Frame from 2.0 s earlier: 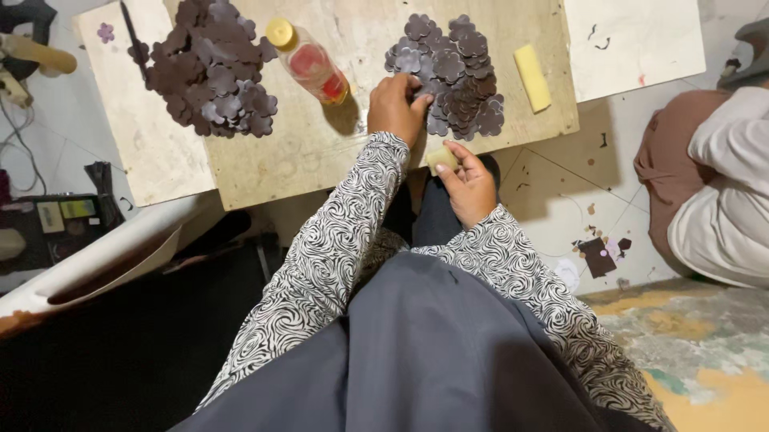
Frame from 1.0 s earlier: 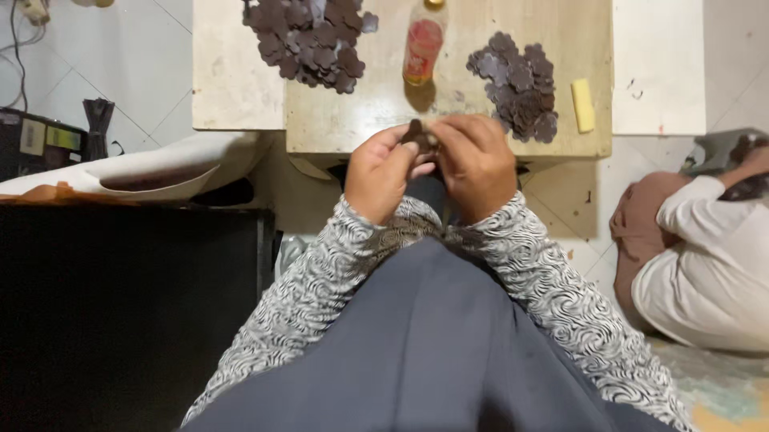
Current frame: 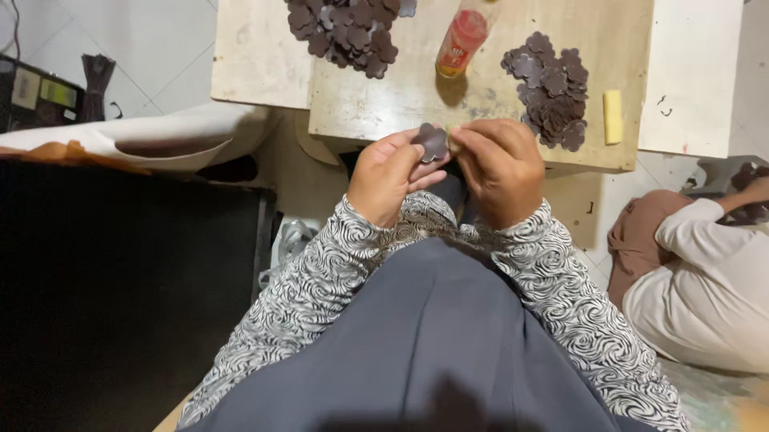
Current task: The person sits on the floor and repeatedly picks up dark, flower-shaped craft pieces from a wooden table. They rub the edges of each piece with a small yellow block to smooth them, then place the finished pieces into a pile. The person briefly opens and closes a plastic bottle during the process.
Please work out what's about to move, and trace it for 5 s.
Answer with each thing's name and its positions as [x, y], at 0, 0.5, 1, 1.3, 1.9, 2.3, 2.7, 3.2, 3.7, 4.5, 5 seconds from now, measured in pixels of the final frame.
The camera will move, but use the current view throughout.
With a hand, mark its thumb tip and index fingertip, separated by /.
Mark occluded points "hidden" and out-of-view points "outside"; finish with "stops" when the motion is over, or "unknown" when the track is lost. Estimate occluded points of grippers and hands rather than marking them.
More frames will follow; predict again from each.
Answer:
dark brown flower-shaped piece: [430, 142] [428, 135] [435, 131] [438, 131] [431, 150] [436, 153] [435, 155] [434, 158] [428, 155] [423, 138] [435, 134]
small soiled yellow sponge: [453, 134] [448, 143] [440, 147] [437, 142] [450, 148] [469, 129] [427, 147] [443, 141] [455, 136] [438, 145] [434, 150]
left hand: [414, 149]/[432, 135] [419, 142]/[436, 129] [423, 141]/[442, 130] [430, 141]/[450, 126] [428, 153]/[449, 149] [420, 158]/[438, 147] [422, 152]/[443, 147] [422, 159]/[444, 145] [415, 157]/[437, 147] [414, 147]/[433, 128] [426, 139]/[450, 123]
right hand: [454, 143]/[456, 127] [450, 163]/[453, 150] [441, 163]/[443, 152] [446, 156]/[446, 146] [457, 152]/[454, 136] [475, 141]/[483, 113] [448, 164]/[438, 143] [461, 154]/[455, 124] [470, 152]/[470, 129] [450, 164]/[445, 148] [440, 174]/[441, 164]

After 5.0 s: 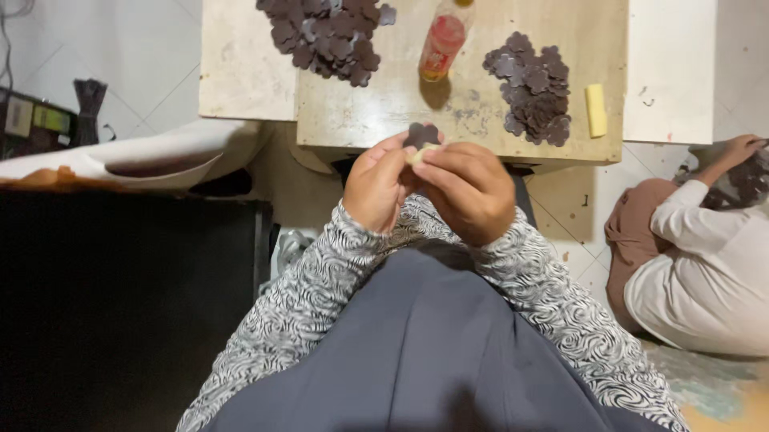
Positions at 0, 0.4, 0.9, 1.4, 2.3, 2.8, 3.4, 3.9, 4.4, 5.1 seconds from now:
dark brown flower-shaped piece: [421, 137] [438, 136] [432, 145] [436, 144] [423, 151] [423, 154] [418, 145] [425, 152] [423, 154] [410, 150]
small soiled yellow sponge: [419, 154] [424, 146] [452, 138] [446, 158] [445, 140] [443, 140] [425, 155] [432, 164] [451, 137] [443, 148]
left hand: [412, 143]/[435, 125] [426, 148]/[446, 139] [419, 150]/[436, 136] [431, 158]/[429, 127] [415, 156]/[432, 138] [409, 153]/[440, 139] [405, 153]/[432, 139] [417, 165]/[411, 125] [416, 167]/[433, 151] [407, 158]/[419, 137]
right hand: [428, 176]/[427, 166] [436, 167]/[437, 153] [462, 150]/[466, 136] [460, 160]/[454, 147] [462, 155]/[461, 133] [461, 156]/[458, 141] [423, 184]/[422, 171] [447, 164]/[437, 154] [464, 150]/[463, 130] [454, 155]/[447, 131]

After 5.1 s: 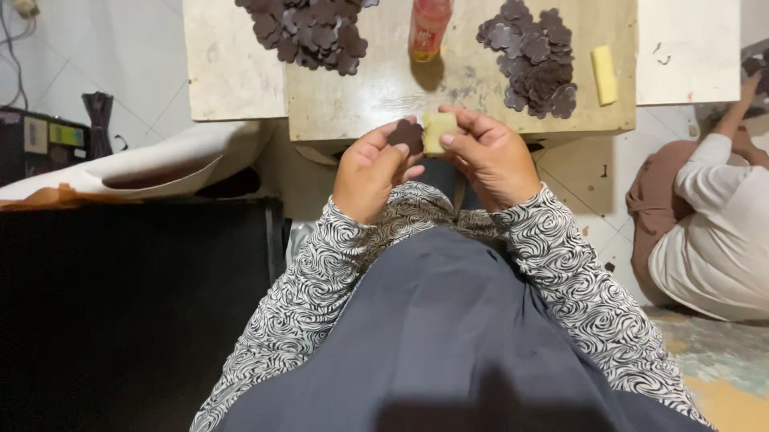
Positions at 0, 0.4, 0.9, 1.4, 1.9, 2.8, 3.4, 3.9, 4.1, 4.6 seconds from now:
dark brown flower-shaped piece: [405, 137] [397, 139] [411, 150] [415, 148] [412, 139] [422, 148] [410, 135] [399, 124] [402, 125] [415, 137]
small soiled yellow sponge: [439, 132] [407, 138] [417, 134] [419, 134] [422, 140] [424, 131] [442, 149] [436, 132] [429, 143] [446, 151]
left hand: [402, 146]/[414, 122] [405, 145]/[422, 124] [416, 152]/[431, 134] [417, 151]/[433, 134] [410, 152]/[426, 133] [411, 149]/[427, 135] [426, 156]/[434, 158] [395, 133]/[395, 113] [408, 143]/[401, 115] [425, 164]/[424, 133]
right hand: [450, 138]/[442, 114] [427, 171]/[411, 143] [428, 148]/[424, 133] [432, 144]/[429, 132] [433, 150]/[432, 138] [453, 135]/[452, 121] [472, 136]/[467, 117] [445, 151]/[438, 143] [435, 162]/[425, 155] [451, 143]/[440, 144]

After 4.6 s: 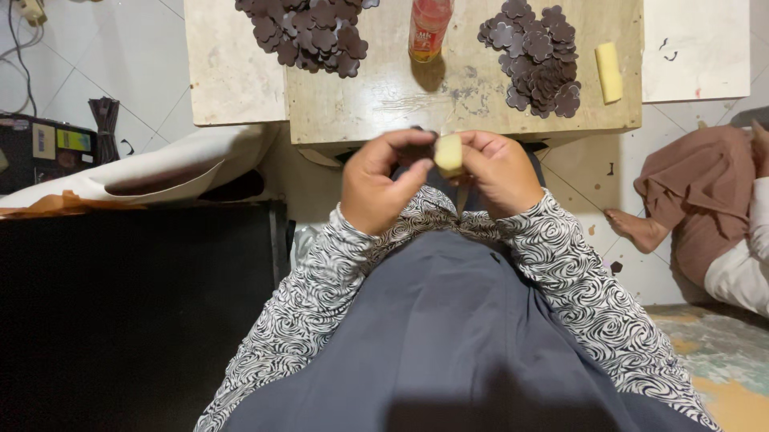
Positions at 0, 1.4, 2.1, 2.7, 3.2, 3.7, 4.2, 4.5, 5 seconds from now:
dark brown flower-shaped piece: [416, 139] [415, 145] [414, 138] [416, 136] [414, 143] [410, 151] [405, 159] [417, 150] [420, 151]
small soiled yellow sponge: [448, 152] hidden [437, 139] [421, 149] [427, 141] [436, 143] [413, 150] [439, 137] [436, 136]
left hand: [426, 166]/[425, 135] [414, 151]/[427, 125] [403, 150]/[413, 124] [407, 152]/[412, 122] [405, 152]/[411, 122] [411, 148]/[414, 141] [418, 158]/[428, 148] [418, 153]/[426, 141] [420, 158]/[423, 149]
right hand: [454, 145]/[442, 146] [432, 156]/[429, 137] [441, 162]/[437, 145] [421, 171]/[424, 153] [433, 161]/[433, 145] [445, 157]/[448, 125] [424, 165]/[421, 146] [454, 147]/[449, 127] [449, 153]/[446, 132]

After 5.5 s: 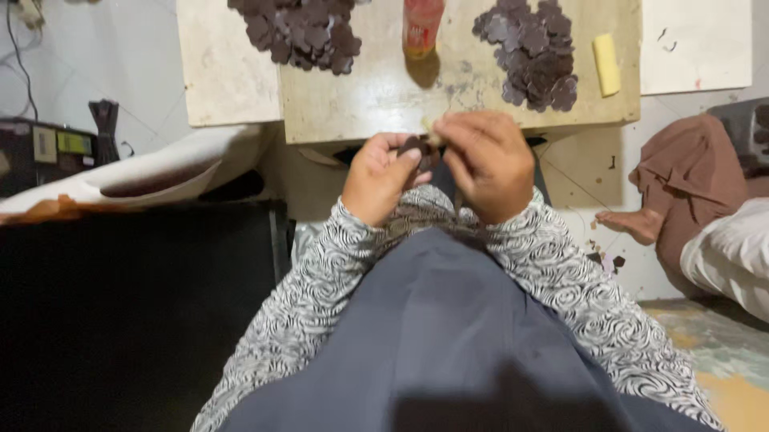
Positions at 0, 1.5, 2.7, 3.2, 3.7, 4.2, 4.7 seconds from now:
small soiled yellow sponge: [431, 132] [413, 134] [441, 137] [434, 147] [437, 134] [431, 143] [414, 150]
left hand: [412, 153]/[413, 143] [412, 154]/[430, 146] [408, 155]/[425, 138] [407, 159]/[426, 144] [399, 162]/[418, 143] [396, 153]/[413, 132] [407, 149]/[423, 131]
right hand: [450, 145]/[444, 124] [433, 154]/[426, 137] [437, 149]/[441, 129] [441, 152]/[427, 133] [450, 139]/[435, 118] [444, 144]/[431, 126] [432, 155]/[422, 138]

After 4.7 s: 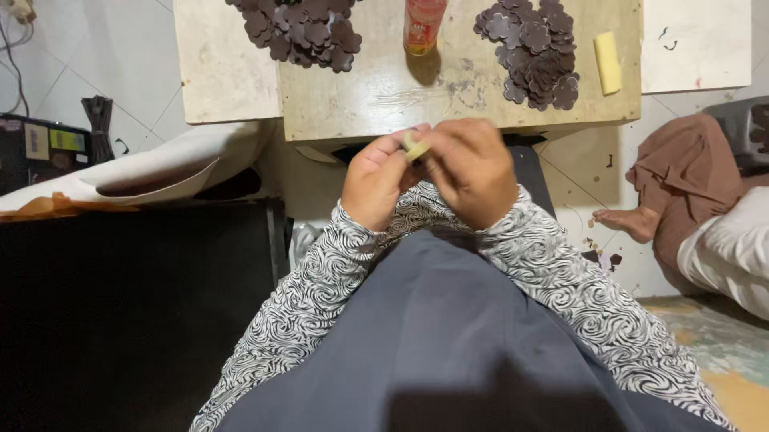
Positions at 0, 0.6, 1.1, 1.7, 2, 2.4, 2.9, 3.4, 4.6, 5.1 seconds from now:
dark brown flower-shaped piece: [407, 140] [419, 153] [407, 151] [405, 143] [405, 139] [413, 144] [416, 143] [419, 147] [418, 134] [416, 138]
small soiled yellow sponge: [416, 148] [444, 129] [441, 146] [442, 139] [442, 135] [424, 152] [426, 145] [434, 131] [428, 153] [431, 145]
left hand: [408, 148]/[425, 129] [407, 155]/[423, 136] [416, 158]/[402, 114] [407, 154]/[427, 145] [392, 152]/[410, 133] [407, 153]/[426, 136] [414, 154]/[432, 137] [419, 157]/[435, 135] [408, 147]/[419, 144] [414, 152]/[433, 148]
right hand: [434, 153]/[425, 136] [456, 135]/[448, 117] [443, 146]/[434, 137] [422, 156]/[407, 136] [448, 144]/[442, 121] [426, 155]/[419, 135] [433, 152]/[425, 136] [436, 136]/[435, 123] [430, 158]/[427, 148] [434, 150]/[431, 138]

